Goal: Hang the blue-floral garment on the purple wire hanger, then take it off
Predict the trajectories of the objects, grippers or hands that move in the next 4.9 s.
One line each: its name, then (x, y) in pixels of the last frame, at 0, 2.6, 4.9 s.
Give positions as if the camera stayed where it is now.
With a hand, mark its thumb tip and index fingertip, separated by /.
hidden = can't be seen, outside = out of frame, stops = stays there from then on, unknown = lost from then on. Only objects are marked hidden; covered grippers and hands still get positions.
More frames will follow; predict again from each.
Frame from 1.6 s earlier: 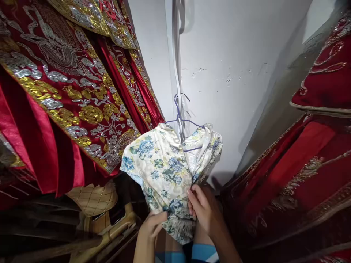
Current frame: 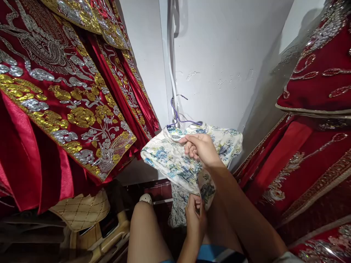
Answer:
blue-floral garment: (186, 167) (193, 214) hidden
left hand: (201, 199)/(201, 204) (168, 184)/(185, 176) unknown

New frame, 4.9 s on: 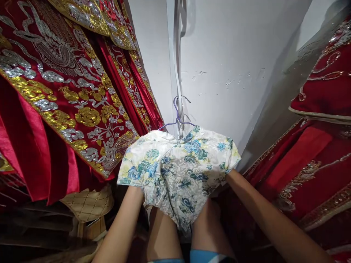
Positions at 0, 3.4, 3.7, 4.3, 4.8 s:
blue-floral garment: hidden (182, 174) (179, 176) (178, 170) (183, 167)

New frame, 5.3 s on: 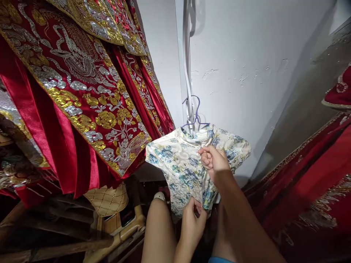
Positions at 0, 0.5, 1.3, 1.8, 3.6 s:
blue-floral garment: (193, 168) (197, 168) (192, 171) (200, 179) (209, 218)
left hand: (202, 211)/(202, 211) (200, 190)/(200, 196) (148, 136)/(150, 138) (149, 165)/(150, 167) (193, 211)/(182, 224)
right hand: (204, 145)/(201, 150) (205, 153)/(202, 162) (199, 174)/(200, 184) (213, 205)/(213, 218) unknown

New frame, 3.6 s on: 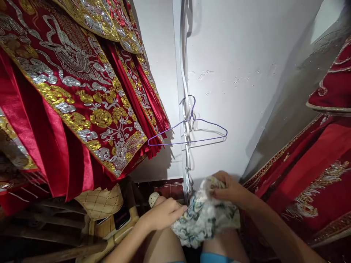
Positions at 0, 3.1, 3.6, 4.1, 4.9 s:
blue-floral garment: (206, 216) (153, 207) (185, 185) (183, 180) (185, 168)

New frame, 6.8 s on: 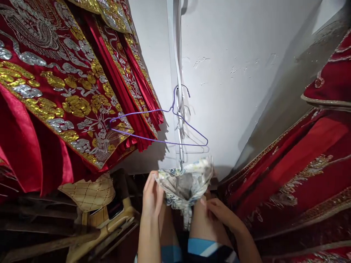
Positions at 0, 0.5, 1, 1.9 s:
blue-floral garment: (184, 186) (188, 197) (194, 211) (180, 173)
purple wire hanger: (169, 123) (169, 123) (169, 123) (188, 122)
left hand: (157, 175)/(158, 181) (197, 208)/(205, 204) (181, 209)/(173, 211) (149, 140)/(153, 132)

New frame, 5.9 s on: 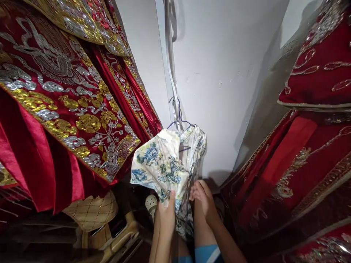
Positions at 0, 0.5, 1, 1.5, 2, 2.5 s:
blue-floral garment: (173, 168) (172, 174) (177, 169) (186, 168) (183, 166) (178, 171)
left hand: (170, 191)/(167, 188) (173, 192)/(168, 190) (181, 202)/(167, 197) (191, 200)/(194, 209) (195, 203)/(197, 210) (197, 206)/(198, 214)
right hand: (208, 179)/(207, 180) (189, 185)/(193, 195) unknown

